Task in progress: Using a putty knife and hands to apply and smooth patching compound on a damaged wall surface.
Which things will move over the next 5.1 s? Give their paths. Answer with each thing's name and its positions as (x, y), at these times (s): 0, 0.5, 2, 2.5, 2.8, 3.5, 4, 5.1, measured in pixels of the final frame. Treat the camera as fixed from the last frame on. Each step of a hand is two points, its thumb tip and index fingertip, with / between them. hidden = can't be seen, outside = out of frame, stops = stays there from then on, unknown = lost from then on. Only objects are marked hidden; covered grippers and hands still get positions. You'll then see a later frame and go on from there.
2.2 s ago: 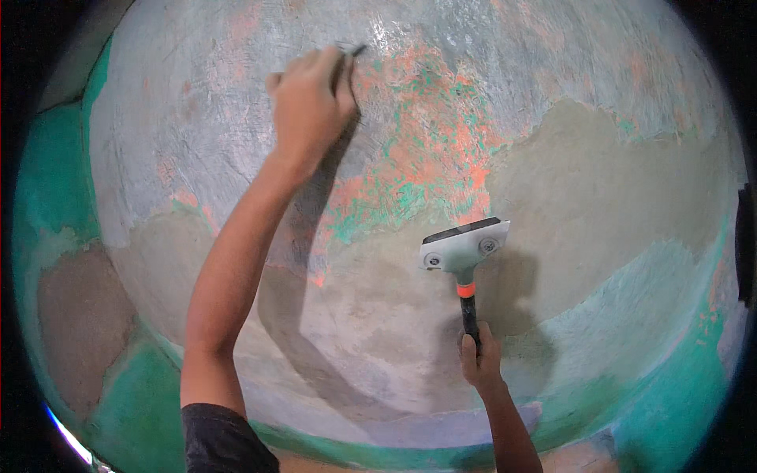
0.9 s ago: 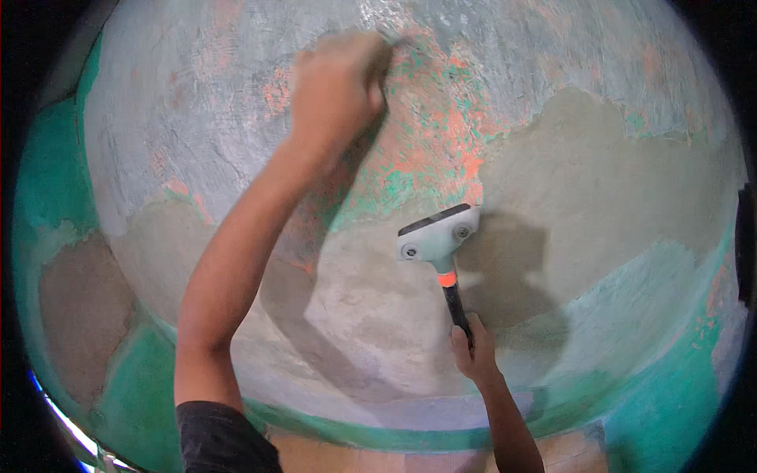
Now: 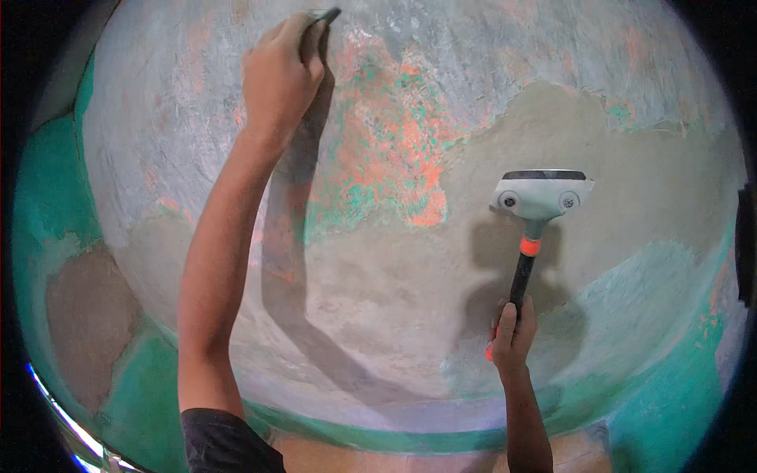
wide scraper with black and orange handle: (532, 235) (528, 244) (512, 249) (481, 249) (494, 251) (513, 247) (494, 244) (628, 226)
folded piece of sandpaper: (319, 18) (343, 18) (317, 23) outside outside outside outside (605, 65)
left hand: (319, 30)/(319, 23) (345, 42)/(339, 39) (321, 46)/(317, 47) (271, 14)/(268, 5) (384, 8)/outside outside outside (588, 72)/(592, 63)
right hand: (507, 306)/(501, 310) (507, 311)/(502, 311) (503, 313)/(500, 318) (495, 315)/(502, 315) (501, 312)/(504, 315) (508, 308)/(507, 315) (509, 311)/(512, 315) (632, 278)/(626, 287)

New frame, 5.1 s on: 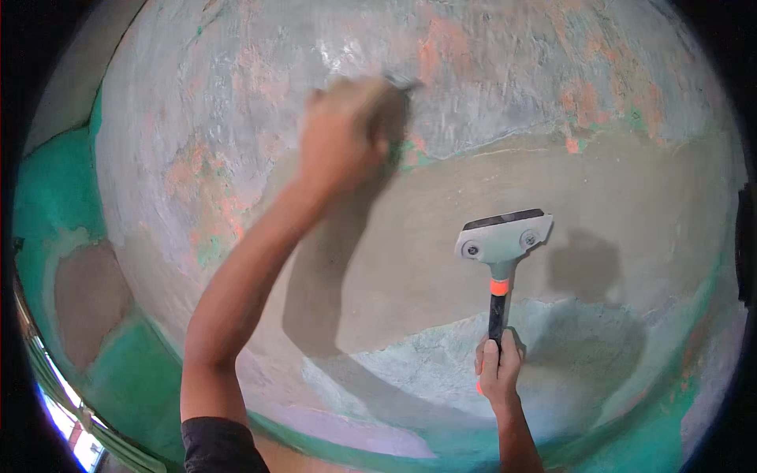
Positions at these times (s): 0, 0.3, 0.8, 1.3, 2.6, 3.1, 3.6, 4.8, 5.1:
wide scraper with black and orange handle: (500, 276) (499, 273) (314, 210) (246, 311) (289, 352) (304, 366) (328, 368) (353, 362) (354, 362)
folded piece of sandpaper: (399, 86) (403, 119) (320, 275) (276, 327) (310, 95) (327, 25) (337, 30) outside outside
left hand: (363, 109)/(370, 95) (384, 138)/(391, 129) (319, 267)/(331, 270) (270, 329)/(278, 326) (304, 372)/(310, 365) (322, 383)/(327, 377) (343, 388)/(350, 382) (370, 377)/(374, 369) (370, 377)/(374, 369)
right hand: (489, 340)/(487, 347) (484, 341)/(482, 349) (349, 301)/(356, 292) (274, 340)/(283, 318) (323, 101)/(316, 89) (334, 31)/(336, 26) (340, 33)/(353, 23) outside outside

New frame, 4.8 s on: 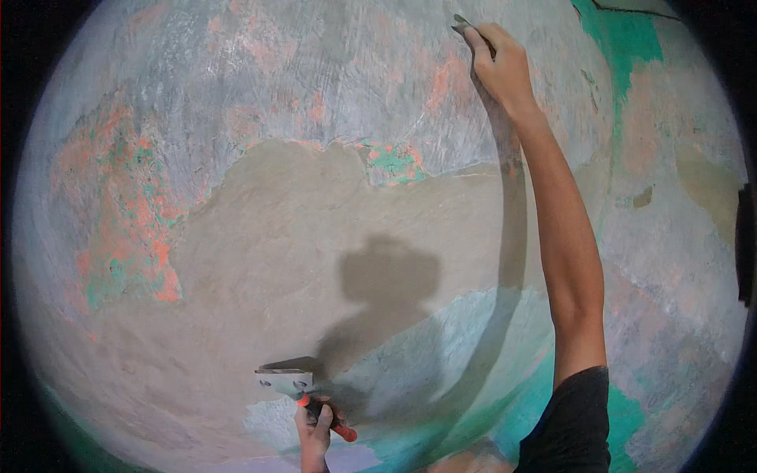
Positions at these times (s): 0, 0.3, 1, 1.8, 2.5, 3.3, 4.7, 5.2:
folded piece of sandpaper: (464, 28) (457, 24) (451, 30) (397, 37) (400, 96) (381, 150) outside (453, 3)
right hand: (471, 34)/(468, 29) (460, 27)/(463, 25) (456, 33)/(456, 27) (413, 51)/(409, 44) (426, 96)/(422, 92) (395, 159)/(397, 156) (403, 4)/outside (459, 7)/(460, 3)

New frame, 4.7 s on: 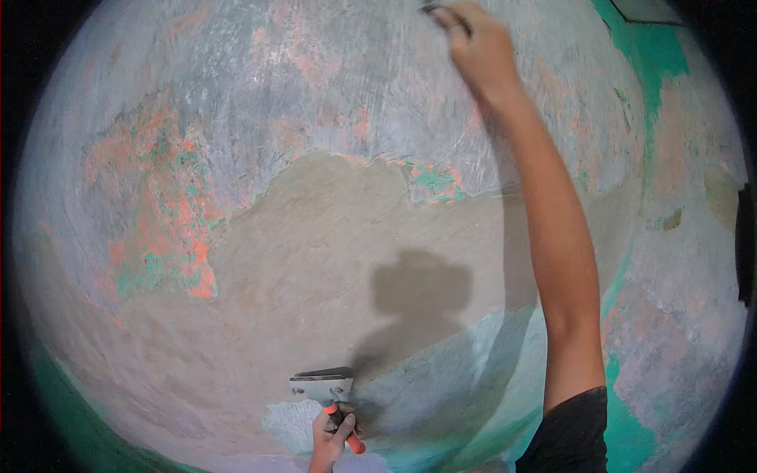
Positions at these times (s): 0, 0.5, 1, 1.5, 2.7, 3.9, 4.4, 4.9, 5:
wide scraper with black and orange handle: (328, 403) (331, 404) (366, 401) (370, 395) (366, 397) (358, 399) (364, 398) (363, 400) (370, 398)
folded piece of sandpaper: (434, 9) (485, 20) (494, 49) (448, 83) (525, 77) (541, 80) (521, 103) (466, 138) (511, 99)
left hand: (351, 416)/(350, 409) (356, 408)/(352, 403) (397, 409)/(392, 398) (392, 404)/(391, 394) (395, 406)/(390, 396) (387, 408)/(382, 401) (392, 405)/(390, 398) (387, 405)/(385, 396) (395, 407)/(394, 397)
right hand: (440, 20)/(435, 15) (492, 24)/(491, 20) (500, 58)/(499, 51) (469, 90)/(464, 80) (515, 97)/(511, 91) (539, 95)/(537, 85) (526, 117)/(524, 107) (491, 133)/(489, 124) (510, 121)/(506, 115)

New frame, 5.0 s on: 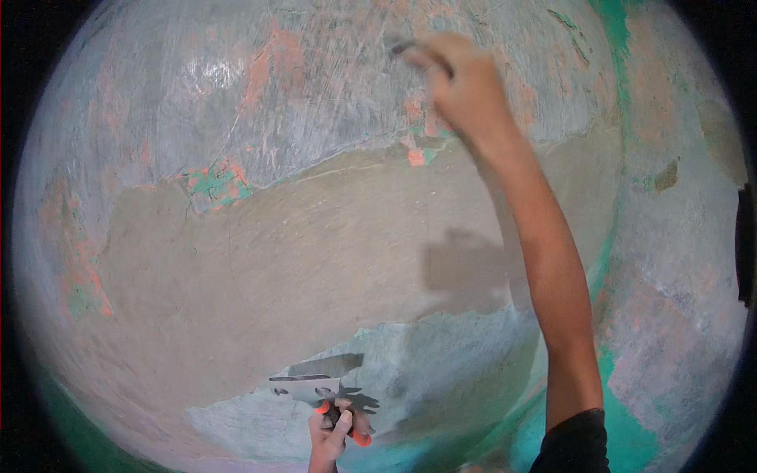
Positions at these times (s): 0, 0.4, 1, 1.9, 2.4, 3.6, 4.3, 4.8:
wide scraper with black and orange handle: (318, 404) (333, 403) (353, 401) (327, 409) (332, 401) (377, 394) (379, 396) (359, 392)
folded piece of sandpaper: (405, 48) (426, 58) (443, 73) (365, 92) (420, 58) (474, 46) (518, 28) (562, 62)
left hand: (345, 415)/(345, 404) (361, 417)/(357, 405) (370, 415)/(374, 404) (354, 421)/(351, 409) (357, 413)/(353, 402) (397, 404)/(398, 392) (398, 408)/(400, 398) (387, 404)/(382, 391)
right hand: (407, 74)/(406, 69) (442, 75)/(436, 69) (468, 77)/(462, 70) (392, 99)/(375, 92) (435, 66)/(428, 57) (486, 62)/(481, 49) (520, 32)/(522, 29) (562, 66)/(562, 67)

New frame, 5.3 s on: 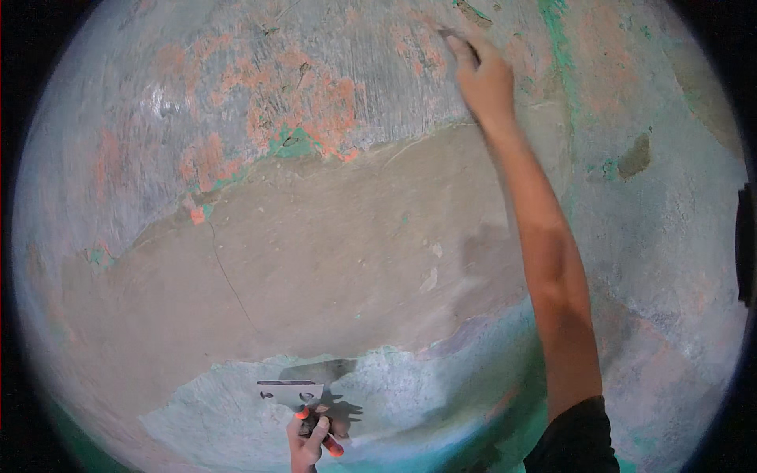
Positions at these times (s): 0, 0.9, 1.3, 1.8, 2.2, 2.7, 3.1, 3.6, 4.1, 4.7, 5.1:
wide scraper with black and orange handle: (299, 409) (289, 409) (287, 412) (294, 416) (286, 412) (299, 409) (311, 404) (312, 384) stops
folded piece of sandpaper: (451, 35) (318, 56) (274, 88) (331, 67) (370, 71) (408, 67) (393, 74) (392, 56) (424, 78) (422, 55) (464, 32)
left hand: (323, 421)/(319, 407) (309, 421)/(309, 410) (306, 425)/(314, 422) (313, 430)/(317, 421) (310, 424)/(310, 414) (325, 415)/(328, 409) (338, 412)/(339, 400) (346, 398)/(342, 385) (343, 400)/(340, 386) (340, 403)/(335, 390) (349, 400)/(346, 390)
right hand: (452, 46)/(451, 36) (333, 59)/(339, 52) (303, 86)/(298, 77) (354, 80)/(347, 72) (388, 82)/(385, 72) (418, 78)/(414, 68) (419, 89)/(404, 81) (402, 84)/(390, 66) (450, 81)/(447, 74) (430, 63)/(429, 57) (473, 38)/(467, 29)

